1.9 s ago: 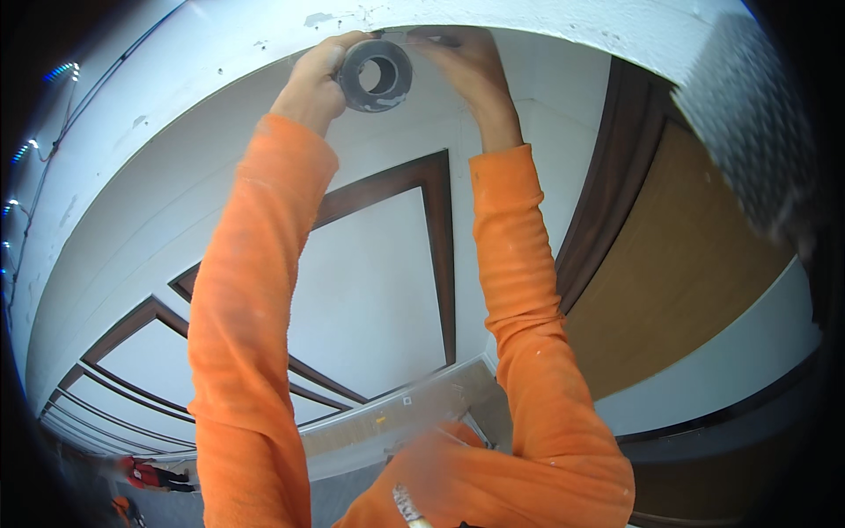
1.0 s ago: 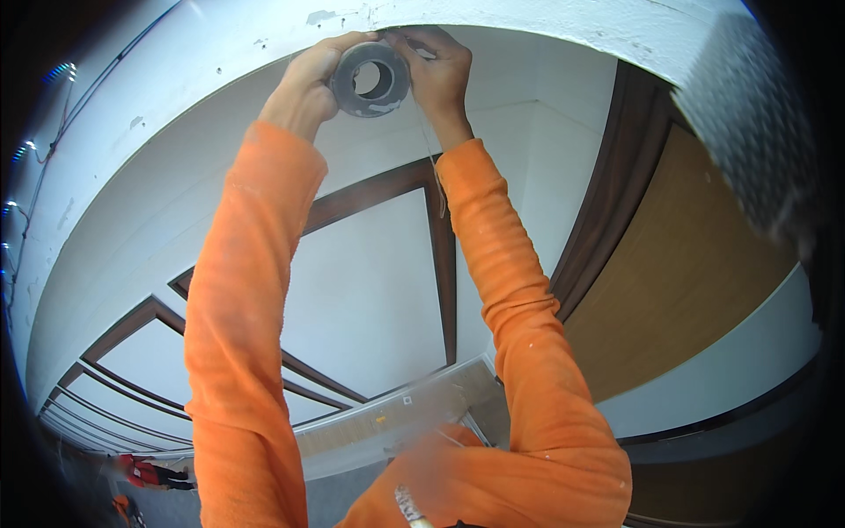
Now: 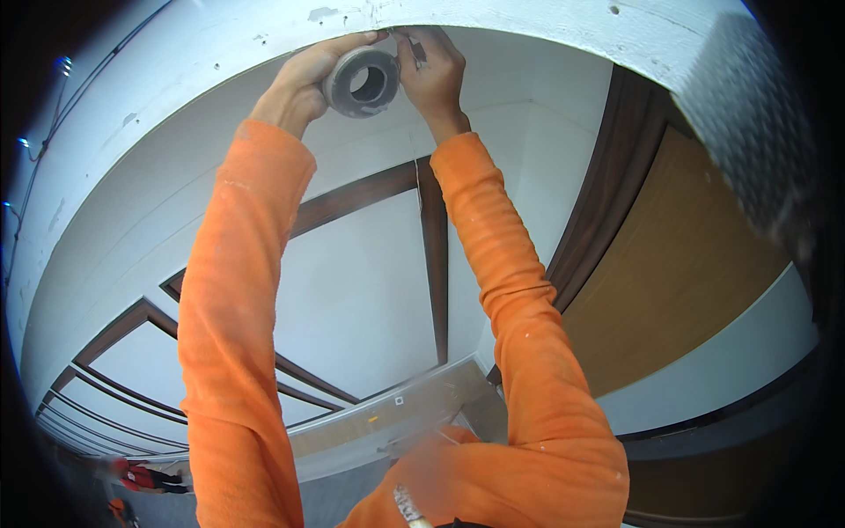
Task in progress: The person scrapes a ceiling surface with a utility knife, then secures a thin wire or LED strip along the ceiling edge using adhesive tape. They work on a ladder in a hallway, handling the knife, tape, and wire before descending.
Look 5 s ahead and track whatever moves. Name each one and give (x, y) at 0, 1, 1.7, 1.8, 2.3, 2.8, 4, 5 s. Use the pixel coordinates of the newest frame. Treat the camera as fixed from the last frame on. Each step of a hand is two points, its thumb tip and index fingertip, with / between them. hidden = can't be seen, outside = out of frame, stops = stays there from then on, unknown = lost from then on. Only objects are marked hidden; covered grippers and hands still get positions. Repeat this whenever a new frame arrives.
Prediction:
gray tape-like spool: (362, 82) (360, 85) (360, 85) (363, 79) (377, 81) (377, 87) (380, 95) (378, 98)
thin white string: (416, 158) (410, 158) (398, 151) (402, 154) (422, 153) (429, 156) (437, 165) (418, 152)
left hand: (374, 33)/(381, 38) (364, 38)/(379, 40) (352, 30)/(373, 37) (350, 27)/(372, 36) (350, 25)/(373, 33) (364, 23)/(384, 33) (376, 30)/(395, 40) (376, 33)/(392, 43)

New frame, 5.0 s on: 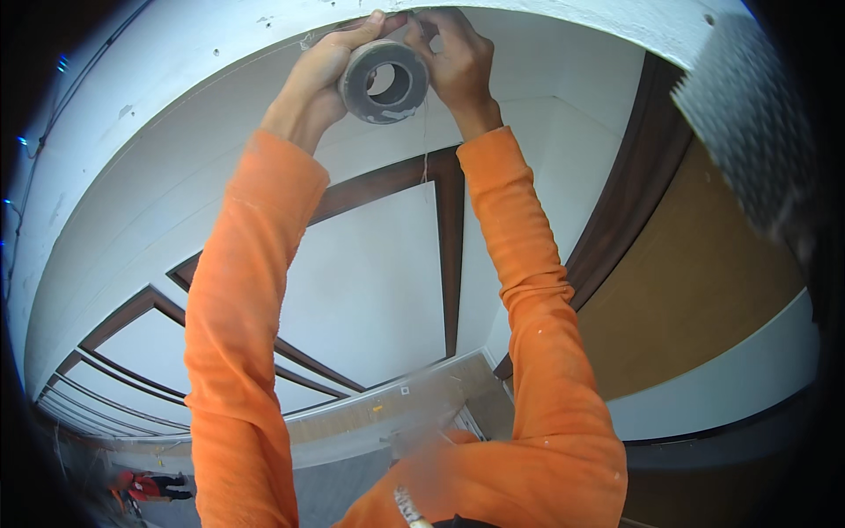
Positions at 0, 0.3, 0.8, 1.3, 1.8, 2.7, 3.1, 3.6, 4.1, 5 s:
thin white string: (426, 140) (429, 139) (427, 134) (439, 139) (430, 138) (431, 138) (414, 140) (444, 147) (441, 150) (445, 142)
left hand: (381, 13)/(400, 24) (375, 8)/(395, 20) (377, 1)/(403, 12) (383, 8)/(405, 22) (381, 6)/(402, 19) (380, 4)/(405, 19) (382, 7)/(408, 20) (387, 5)/(407, 22) (400, 3)/(418, 22) (394, 5)/(415, 22)
right hand: (408, 26)/(423, 19) (404, 20)/(417, 12) (409, 17)/(419, 10) (401, 24)/(421, 11) (399, 23)/(419, 9) (417, 21)/(423, 11) (417, 21)/(426, 12) (416, 18)/(425, 15) (427, 16)/(437, 9) (421, 16)/(438, 10)

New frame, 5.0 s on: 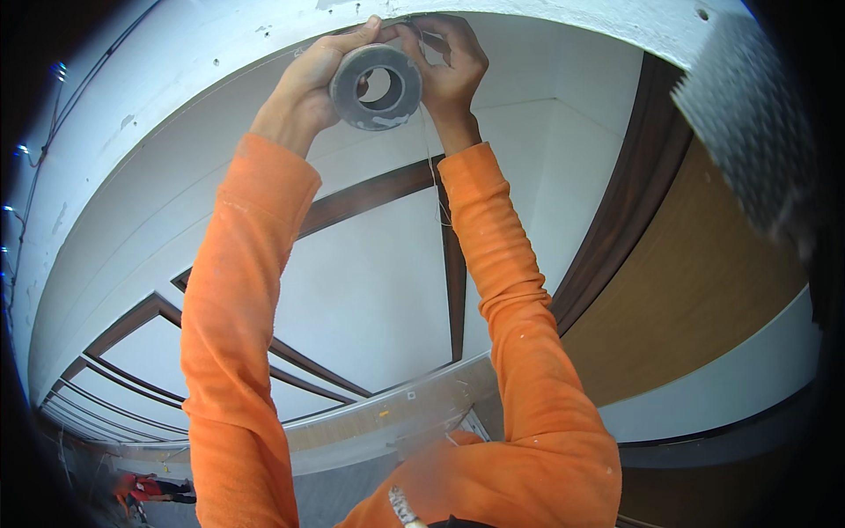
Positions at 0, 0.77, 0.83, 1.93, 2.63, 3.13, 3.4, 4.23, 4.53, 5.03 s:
gray tape-like spool: (376, 87) (375, 92) (373, 92) (379, 85) (377, 84) (378, 85) (382, 83) (385, 83) (378, 84) (411, 81)
thin white string: (429, 153) (424, 152) (422, 152) (434, 152) (441, 151) (458, 147) (460, 148) (437, 152) (439, 155) (472, 147)
left hand: (373, 21)/(395, 35) (374, 20)/(393, 36) (374, 20)/(393, 35) (390, 14)/(406, 33) (379, 8)/(404, 25) (378, 14)/(400, 31) (384, 11)/(408, 28) (399, 17)/(409, 35) (389, 28)/(396, 42) (424, 19)/(429, 36)
right hand: (399, 30)/(417, 22) (398, 30)/(411, 27) (398, 30)/(410, 26) (417, 28)/(425, 23) (426, 32)/(426, 34) (455, 34)/(439, 33) (462, 17)/(458, 18) (424, 62)/(420, 67) (417, 49)/(409, 39) (501, 50)/(479, 44)

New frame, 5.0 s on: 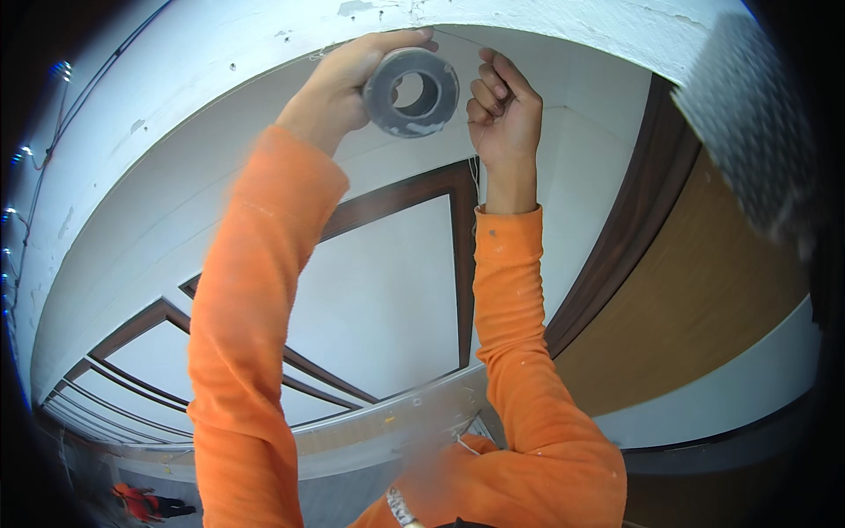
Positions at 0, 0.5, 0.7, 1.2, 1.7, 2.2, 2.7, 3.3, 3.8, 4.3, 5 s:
gray tape-like spool: (412, 92) (438, 90) (439, 91) (437, 100) (442, 98) (467, 108) (461, 105) (448, 92) (425, 84) (400, 83) (388, 117)
thin white string: (474, 158) (473, 155) (484, 156) (483, 162) (491, 156) (518, 154) (513, 166) (501, 159) (481, 159) (469, 154) (446, 147)
left hand: (424, 29)/(430, 46) (437, 32)/(447, 44) (437, 38)/(444, 46) (438, 47)/(436, 54) (450, 48)/(439, 56) (472, 54)/(472, 60) (467, 50)/(468, 57) (443, 38)/(445, 47) (405, 30)/(425, 32) (377, 31)/(402, 31) (381, 43)/(405, 48)
right hand: (502, 60)/(480, 53) (498, 63)/(480, 59) (507, 58)/(491, 52) (523, 63)/(512, 50) (477, 56)/(466, 47) (492, 55)/(501, 41) (490, 63)/(499, 53) (481, 50)/(484, 44) (482, 38)/(479, 33) (506, 37)/(511, 33) (448, 51)/(446, 49)

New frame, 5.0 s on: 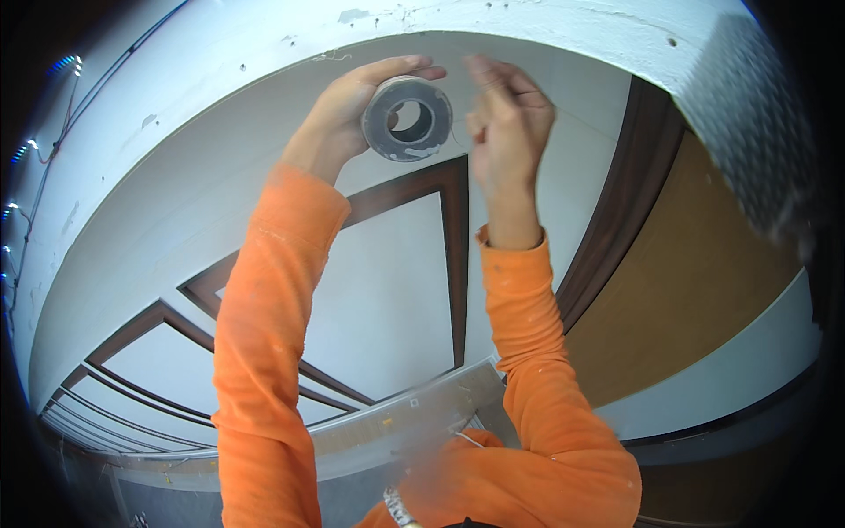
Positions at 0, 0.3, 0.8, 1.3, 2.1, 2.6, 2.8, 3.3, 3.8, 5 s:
gray tape-like spool: (407, 119) (355, 146) (348, 354) (350, 460) (392, 470) (380, 469) (388, 465) hidden hidden hidden
thin white string: (461, 145) (449, 162) (420, 176) (429, 222) (438, 243) (406, 205) (422, 206) (423, 208) (440, 253) (438, 246)
left hand: (404, 53)/(420, 58) (367, 79)/(378, 77) (349, 323)/(357, 335) (347, 446)/(355, 449) (395, 456)/(401, 457) (384, 455)/(389, 455) (389, 452)/(395, 452) (398, 455)/(403, 454) (398, 441)/(403, 440) (392, 452)/(396, 451)
right hand: (464, 64)/(461, 62) (464, 58)/(460, 52) (470, 39)/(469, 38) (476, 34)/(470, 42) (437, 38)/(430, 42) (406, 54)/(404, 59) (412, 52)/(415, 65) (424, 47)/(411, 45) (462, 38)/(454, 39) (432, 60)/(420, 67)

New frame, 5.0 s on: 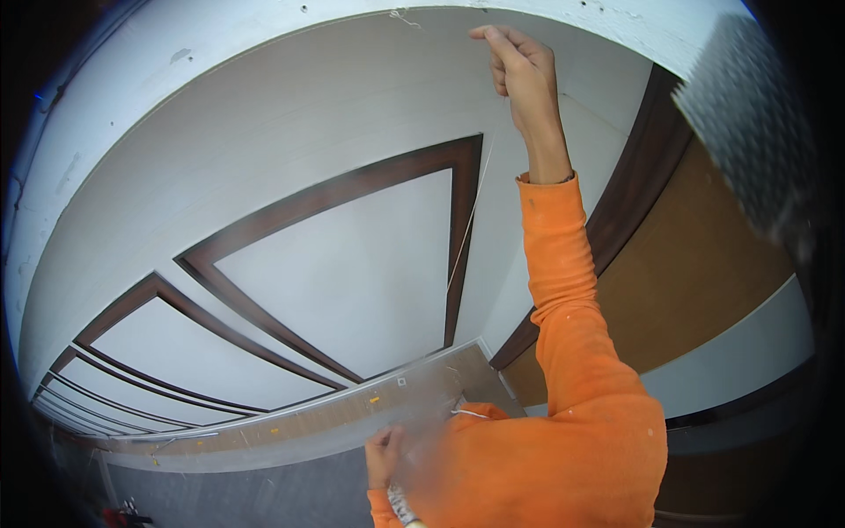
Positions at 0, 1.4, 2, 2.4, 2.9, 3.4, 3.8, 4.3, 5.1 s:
gray tape-like spool: hidden (351, 442) (314, 463) (314, 461) (338, 467) (350, 473) (311, 427) (379, 113) (454, 68)
thin white string: (471, 218) (420, 163) (439, 164) (484, 158) (480, 168) (467, 156) (487, 158) stops
left hand: (400, 431)/(403, 430) (332, 436)/(321, 426) (288, 472)/(295, 453) (293, 465)/(286, 432) (323, 470)/(314, 444) (333, 472)/(326, 451) (310, 418)/(291, 399) (428, 106)/(417, 91) (479, 62)/(473, 9)
right hand: (489, 35)/(473, 40) (458, 22)/(448, 22) (483, 26)/(474, 12) (525, 36)/(521, 13) (511, 29)/(518, 17) (513, 29)/(520, 14) (508, 17)/(505, 10) (500, 14)/(503, 13) (511, 18)/(503, 9)

